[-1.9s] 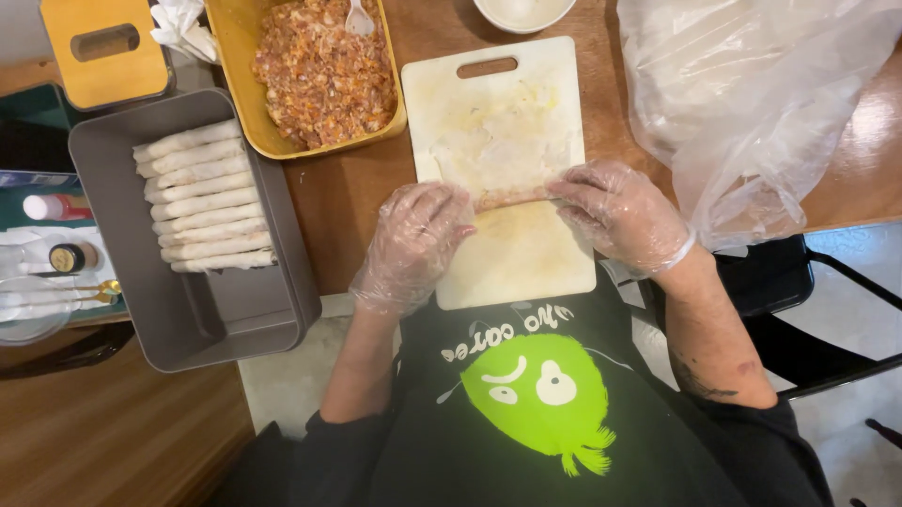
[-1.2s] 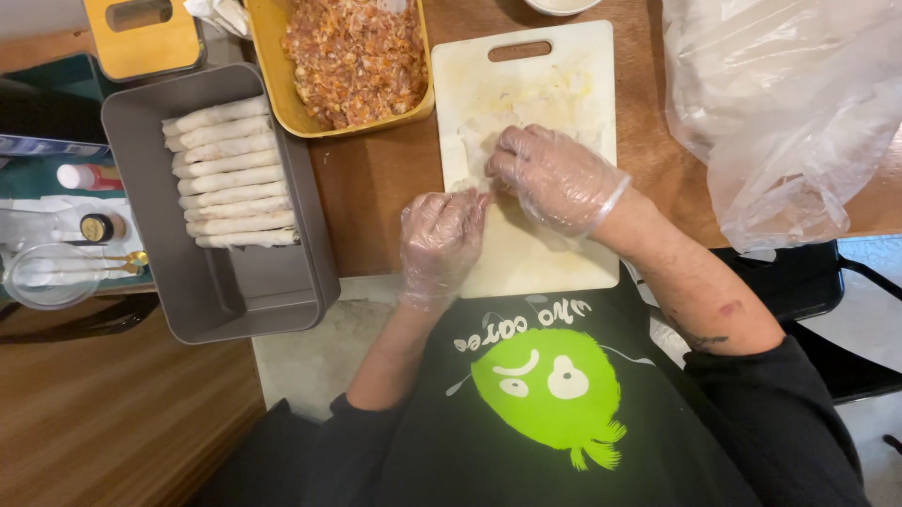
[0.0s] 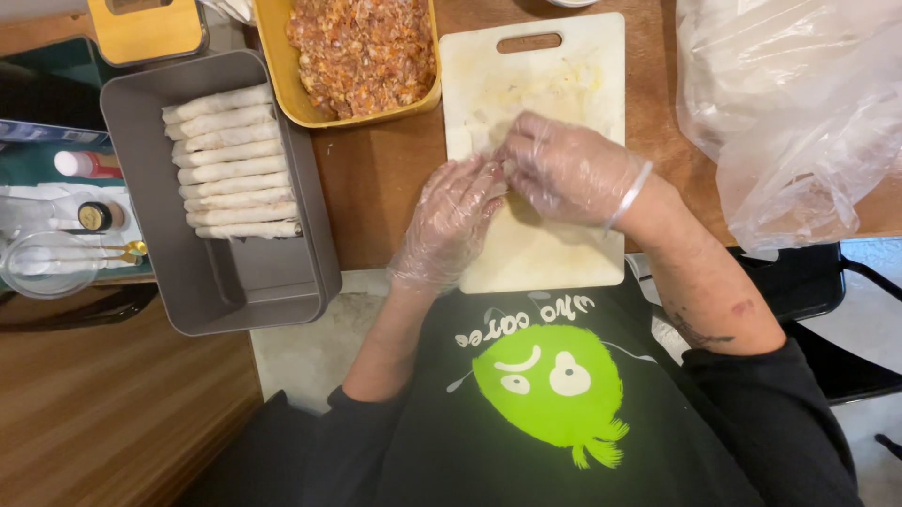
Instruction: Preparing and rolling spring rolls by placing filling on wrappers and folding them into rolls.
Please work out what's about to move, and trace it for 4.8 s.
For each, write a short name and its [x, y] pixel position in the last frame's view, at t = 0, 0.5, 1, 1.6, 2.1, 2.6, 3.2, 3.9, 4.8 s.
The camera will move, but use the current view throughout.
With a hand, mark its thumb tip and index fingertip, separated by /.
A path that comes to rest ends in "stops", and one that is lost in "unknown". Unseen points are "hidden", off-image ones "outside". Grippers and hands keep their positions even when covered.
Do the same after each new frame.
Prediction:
spring roll: [505, 189] [500, 192] [544, 182] [547, 168] [540, 169] [540, 167] [544, 165] [541, 173] [535, 161]
left hand: [500, 199]/[495, 170] [508, 207]/[495, 175] [502, 208]/[501, 196] [508, 170]/[499, 169] [513, 192]/[522, 179] [509, 177]/[516, 168] [507, 168]/[515, 161] [515, 183]/[510, 175] [508, 164]/[505, 158]
right hand: [510, 176]/[504, 161] [505, 215]/[498, 187] [599, 182]/[597, 175] [594, 157]/[604, 152] [579, 170]/[573, 159] [571, 169]/[572, 161] [573, 166]/[579, 160] [570, 177]/[571, 164] [579, 157]/[590, 156]

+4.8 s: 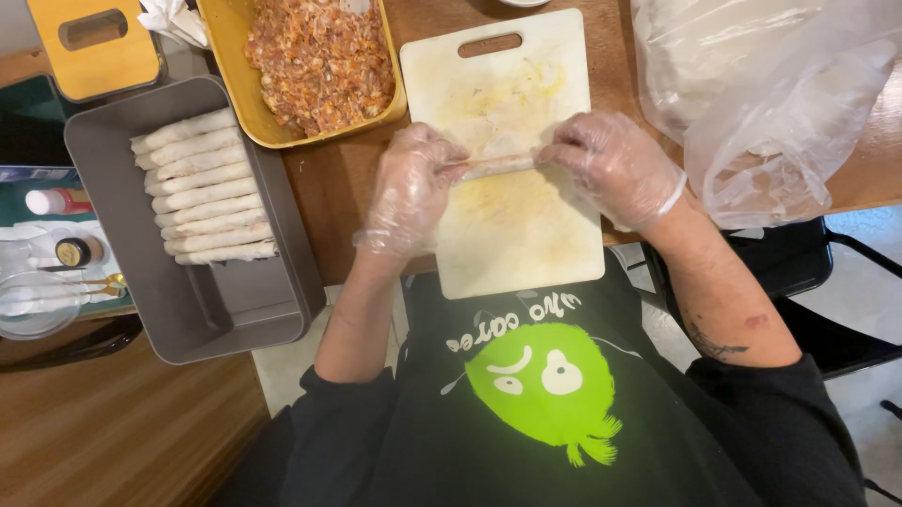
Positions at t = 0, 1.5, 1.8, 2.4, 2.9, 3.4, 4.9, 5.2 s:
left hand: [473, 170]/[470, 164] [476, 210]/[468, 172] [473, 217]/[463, 178] [478, 221]/[467, 177] [479, 222]/[467, 176] [481, 221]/[469, 177] stops
right hand: [542, 158]/[552, 156] [453, 108]/[466, 103] [422, 144]/[429, 151] unknown

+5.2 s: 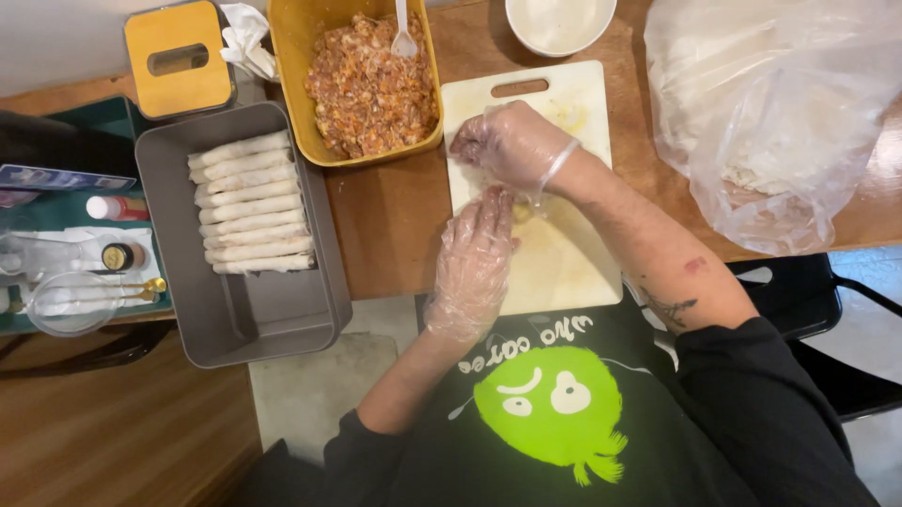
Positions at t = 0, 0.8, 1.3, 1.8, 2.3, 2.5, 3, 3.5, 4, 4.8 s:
spring roll: [524, 196] [542, 183] [531, 184] [534, 174] [549, 168] [551, 168] [567, 166] [579, 163] [580, 127] [330, 263]
left hand: [516, 237]/[507, 197] [510, 215]/[507, 184] [508, 195]/[503, 188] [505, 183]/[497, 185] [514, 201]/[519, 186] [515, 196]/[522, 179] [539, 174]/[540, 166] [563, 185]/[573, 172] [558, 157]/[563, 114] [339, 297]/[344, 276]
right hand: [462, 156]/[456, 154] [602, 135]/[587, 129] [561, 187]/[567, 177] [569, 171]/[579, 164] [579, 170]/[579, 160] [581, 174]/[583, 161] [600, 168]/[601, 156] [608, 153]/[609, 149] [612, 98]/[616, 83] [642, 122]/[634, 93]

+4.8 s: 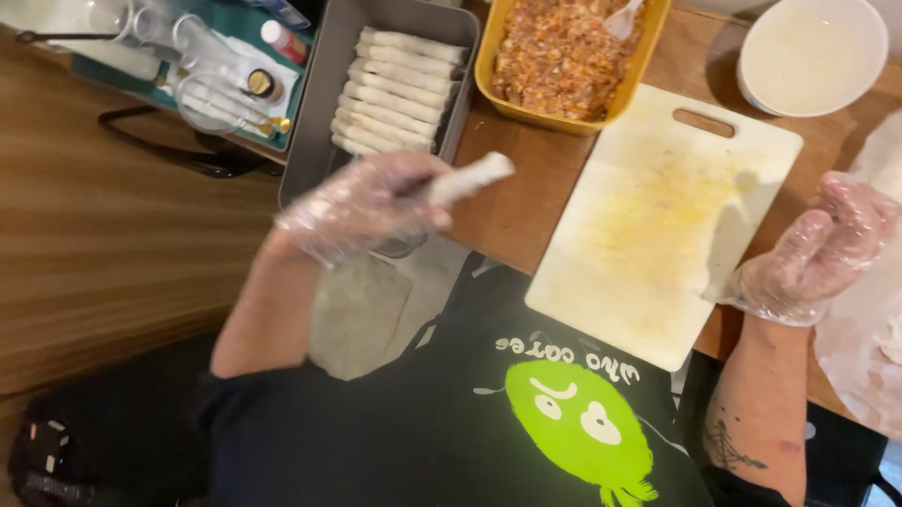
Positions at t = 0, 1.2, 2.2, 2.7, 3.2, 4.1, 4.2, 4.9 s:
spring roll: [454, 184] [380, 191] [376, 172] stops
clear plastic bag of wrappers: [874, 303] [874, 303] [874, 303] outside outside outside outside outside
left hand: [445, 217]/[458, 202] [393, 213]/[373, 163] [357, 178]/[341, 151] [569, 279]/[557, 263] [662, 287]/[681, 272] [622, 235]/[619, 206] [620, 236]/[617, 207] [653, 261]/[663, 228]
right hand: [824, 213]/[831, 182] [801, 222]/[800, 195] [823, 270]/[846, 257] outside outside outside outside outside

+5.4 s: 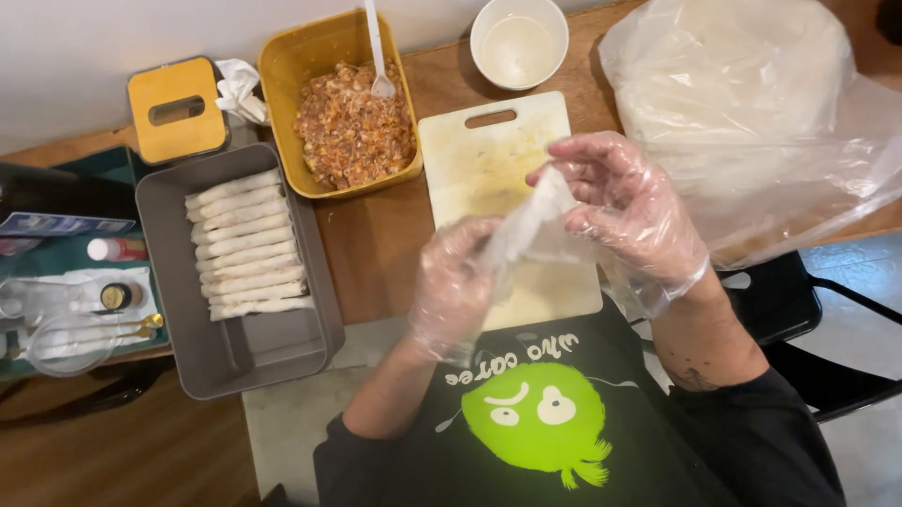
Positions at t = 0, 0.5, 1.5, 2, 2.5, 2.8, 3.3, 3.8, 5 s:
thin round spring roll wrapper: [533, 225] [541, 173] [498, 212] [529, 234] [530, 224] [543, 278] [516, 210] [511, 200] [503, 209]
left hand: [507, 253]/[512, 222] [446, 186]/[471, 165] [441, 232]/[438, 234] [507, 265]/[531, 256] [498, 245]/[511, 215] [508, 231]/[510, 229] [455, 175]/[478, 162] [502, 235]/[505, 212] [508, 252]/[517, 243]
right hand: [560, 223]/[558, 157] [590, 164]/[613, 116] [515, 160]/[515, 145] [548, 242]/[485, 224] [585, 250]/[578, 233] [596, 248]/[588, 232] [557, 180]/[545, 159] [533, 261]/[538, 230] [581, 239]/[586, 243]

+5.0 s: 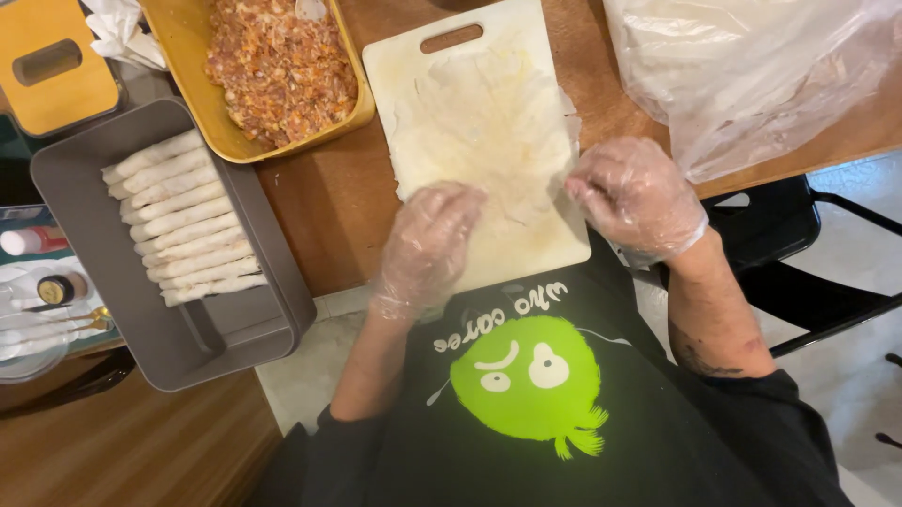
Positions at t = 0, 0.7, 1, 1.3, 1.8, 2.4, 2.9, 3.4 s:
pinch of meat filling: hidden hidden hidden hidden [420, 188] [421, 197] [438, 197] [447, 194]
left hand: [478, 214]/[488, 201] [380, 199]/[368, 182] [367, 202]/[360, 187] [365, 202]/[358, 185] [358, 202]/[352, 180] [391, 199]/[387, 178] [446, 204]/[431, 190] [455, 198]/[445, 186]
right hand: [563, 187]/[569, 190] [274, 19]/[278, 34] [313, 57]/[264, 42] [246, 37]/[232, 55] [440, 192]/[422, 179] [431, 203]/[429, 186] [457, 197]/[449, 184] [466, 198]/[463, 181]

